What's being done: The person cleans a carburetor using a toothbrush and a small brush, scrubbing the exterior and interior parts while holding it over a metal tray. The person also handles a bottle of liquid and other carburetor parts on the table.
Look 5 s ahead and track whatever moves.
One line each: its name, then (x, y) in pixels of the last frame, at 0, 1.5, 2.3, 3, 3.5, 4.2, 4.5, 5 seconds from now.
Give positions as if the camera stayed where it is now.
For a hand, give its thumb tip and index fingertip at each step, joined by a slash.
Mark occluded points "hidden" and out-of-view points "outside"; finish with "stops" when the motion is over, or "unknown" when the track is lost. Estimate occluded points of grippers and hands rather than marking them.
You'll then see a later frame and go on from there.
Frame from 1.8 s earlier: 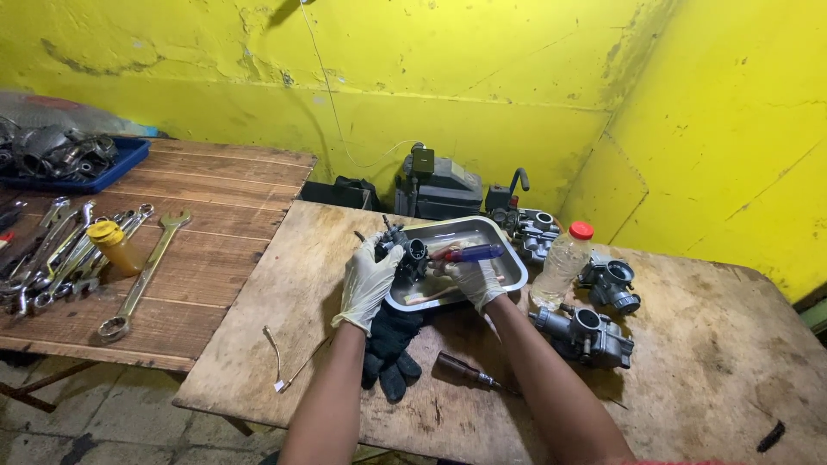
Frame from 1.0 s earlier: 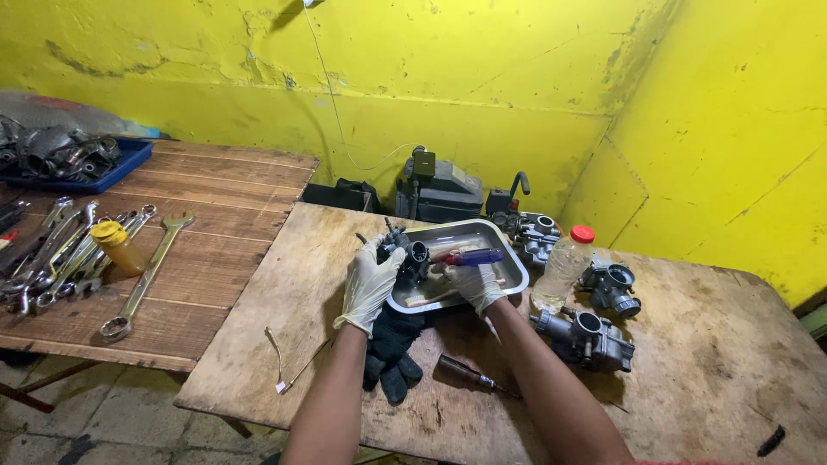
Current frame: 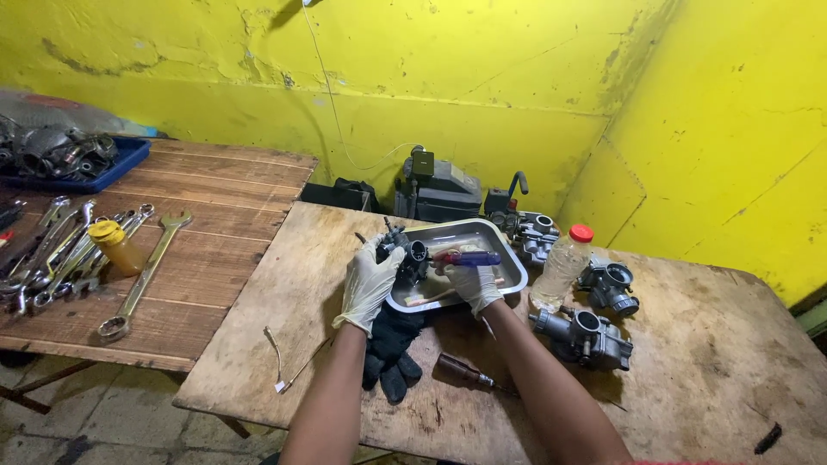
small brush with blue and red handle: (465, 258) (472, 244) (470, 244) (459, 239) (458, 245) stops
right hand: (434, 275)/(432, 268) (425, 261)/(435, 254) (424, 262)/(433, 256) (430, 267)/(428, 261) (437, 267)/(431, 261) (430, 269)/(426, 262) stops

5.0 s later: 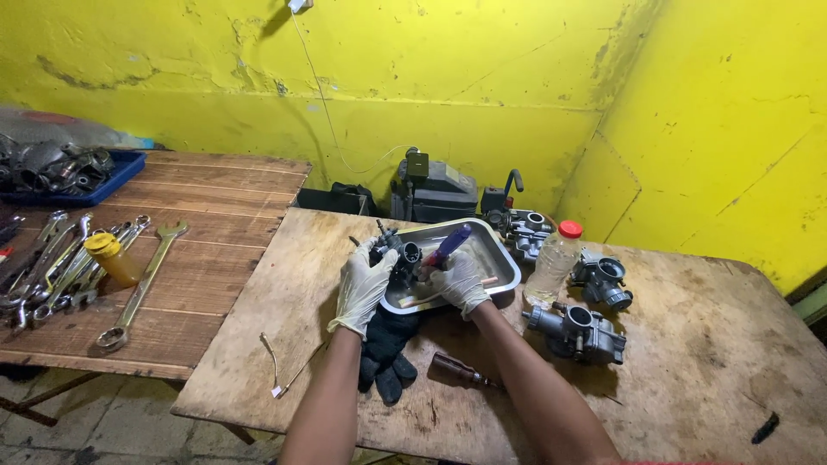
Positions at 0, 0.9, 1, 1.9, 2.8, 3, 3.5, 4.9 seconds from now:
small brush with blue and red handle: (447, 247) (456, 261) (454, 260) (453, 264) (459, 260) (455, 262) stops

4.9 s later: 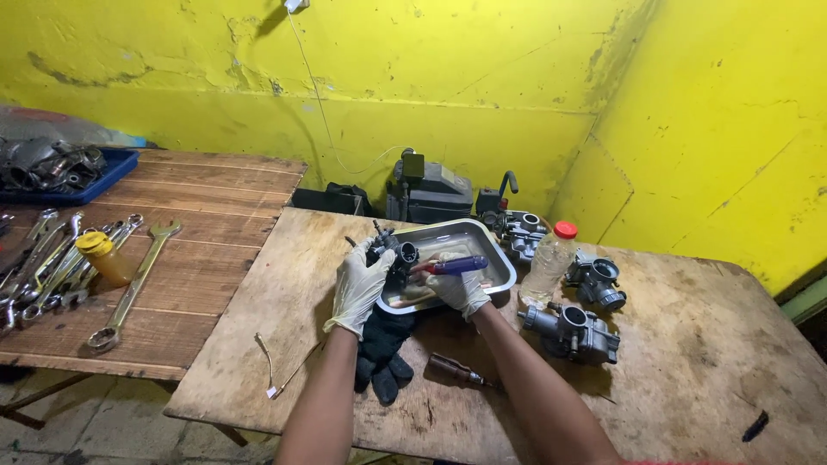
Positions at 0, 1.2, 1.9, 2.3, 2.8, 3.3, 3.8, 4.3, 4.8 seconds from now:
small brush with blue and red handle: (451, 266) (443, 270) (447, 270) (462, 262) (429, 274) (447, 260) (454, 260) (462, 246) (464, 242)
left hand: (393, 250)/(380, 239) (394, 251)/(380, 240) (394, 249)/(380, 239) (397, 246)/(383, 235) (391, 243)/(380, 234) (380, 236)/(381, 247) (374, 246)/(378, 264) (379, 245)/(386, 261) (395, 245)/(395, 256)
right hand: (409, 275)/(410, 273) (415, 286)/(413, 279) (419, 278)/(414, 273) (427, 258)/(424, 253) (424, 274)/(416, 269) (421, 256)/(420, 258) (425, 249)/(427, 249) (432, 244)/(435, 241) (441, 248)/(442, 250)

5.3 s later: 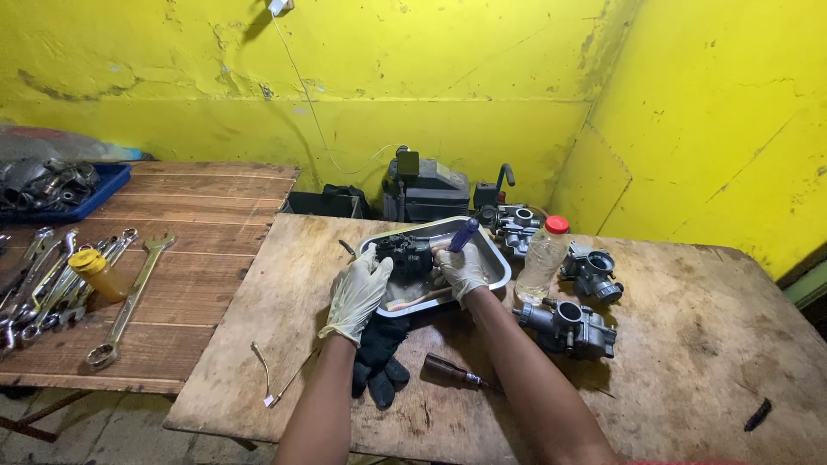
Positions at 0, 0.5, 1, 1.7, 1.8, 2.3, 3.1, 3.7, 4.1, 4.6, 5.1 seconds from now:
small brush with blue and red handle: (459, 240) (457, 240) (457, 243) (454, 242) (451, 243) (471, 248) (455, 268) (455, 267) (454, 266) (469, 251) (477, 239)
left hand: (391, 259)/(383, 258) (376, 259)/(376, 253) (384, 260)/(376, 253) (408, 276)/(372, 235) stops
right hand: (432, 253)/(434, 257) (432, 252)/(432, 259) (438, 253)/(436, 251) (427, 258)/(430, 258) (430, 259)/(433, 257) (437, 244)/(442, 242) (422, 259)/(418, 252) (420, 263)/(419, 252) (418, 267)/(422, 252) (421, 241)/(424, 235) (424, 232)/(433, 227)

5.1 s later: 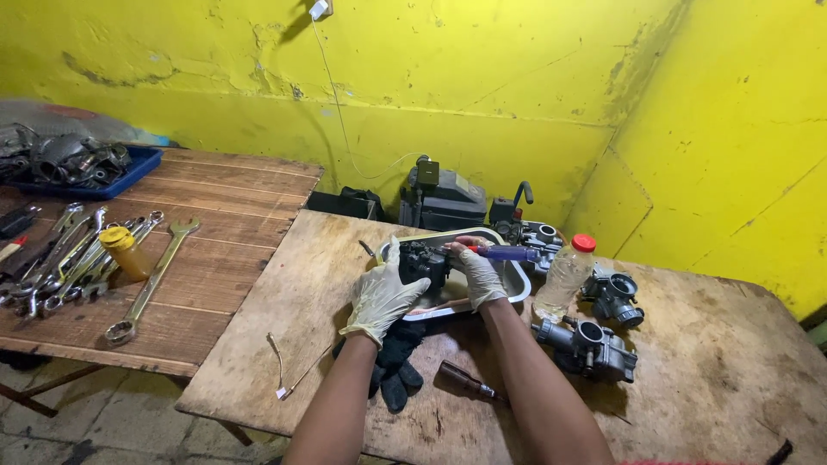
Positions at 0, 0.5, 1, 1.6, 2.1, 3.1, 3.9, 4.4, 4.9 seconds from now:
small brush with blue and red handle: (499, 252) (499, 252) (497, 254) (476, 268) (473, 274) (473, 273) (478, 258) (491, 250) (496, 247)
right hand: (447, 240)/(455, 236) (448, 243)/(455, 241) (446, 243)/(454, 242) (444, 256)/(437, 248) (445, 268)/(435, 259) (441, 262)/(437, 256) (441, 257)/(437, 251) (439, 244)/(447, 242) (441, 244)/(449, 241)

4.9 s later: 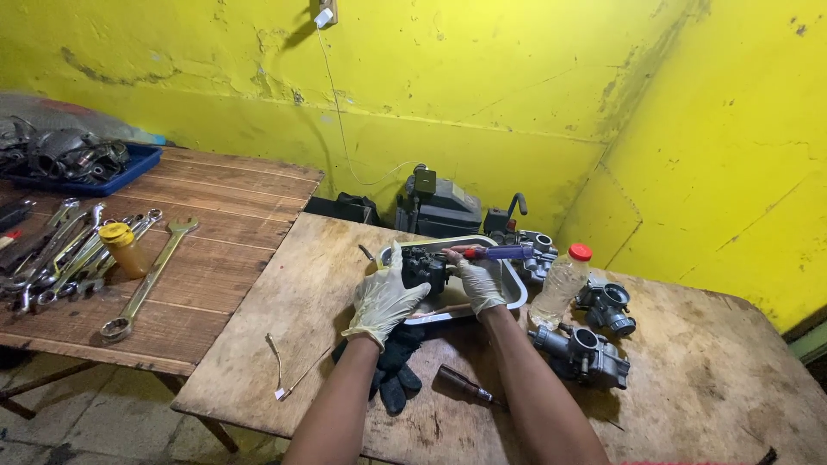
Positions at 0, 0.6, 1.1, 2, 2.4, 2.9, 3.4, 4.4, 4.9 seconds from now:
small brush with blue and red handle: (494, 253) (489, 255) (473, 274) (448, 246) (439, 258) (437, 260) (435, 258) (451, 246) (493, 237)
left hand: (427, 283)/(394, 242) (429, 281)/(395, 238) (427, 274)/(397, 246) (415, 261)/(396, 244) (415, 257)/(398, 244) (414, 253)/(398, 245) (415, 253)/(399, 246) (429, 278)/(399, 245) (432, 281)/(406, 249)
right hand: (440, 249)/(448, 247) (434, 253)/(446, 255) (445, 266)/(433, 270) (457, 277)/(457, 272) (458, 287)/(460, 283) (447, 290)/(454, 282) (443, 307)/(441, 303) (461, 279)/(453, 278) (455, 267)/(465, 260)

